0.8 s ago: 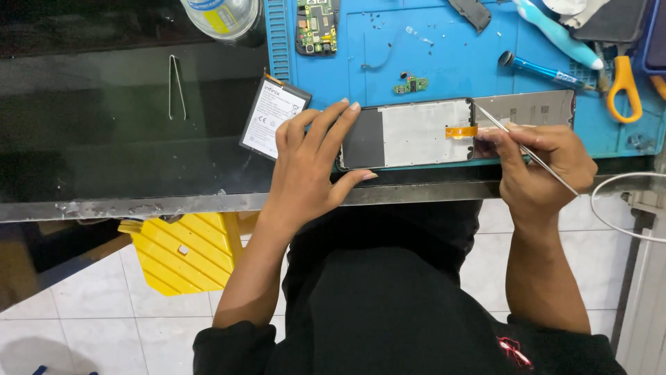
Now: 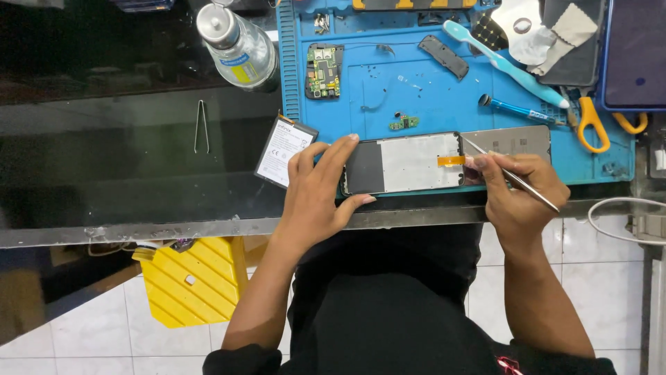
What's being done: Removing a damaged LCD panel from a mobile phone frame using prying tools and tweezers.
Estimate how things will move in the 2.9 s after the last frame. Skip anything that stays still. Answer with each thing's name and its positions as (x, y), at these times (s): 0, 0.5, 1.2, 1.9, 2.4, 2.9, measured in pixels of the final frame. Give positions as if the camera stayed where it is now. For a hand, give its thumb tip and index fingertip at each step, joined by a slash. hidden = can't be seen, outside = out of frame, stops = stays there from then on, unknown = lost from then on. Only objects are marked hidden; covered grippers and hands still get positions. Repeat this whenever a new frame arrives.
black phone frame with silver plate: (404, 164) (399, 165) (392, 161) (375, 163) (362, 168) (363, 167)
long metal tweezers: (512, 176) (510, 171) (505, 171) (509, 172) (499, 178) (463, 221)
left hand: (371, 195)/(353, 141) (372, 205)/(347, 139) (373, 202)/(339, 127) (355, 212)/(328, 121) (338, 215)/(310, 132) (339, 209)/(308, 135)
right hand: (478, 157)/(495, 156) (476, 152)/(490, 150) (474, 156)/(492, 153) (473, 161)/(492, 154) (469, 163)/(486, 163) (436, 202)/(452, 210)

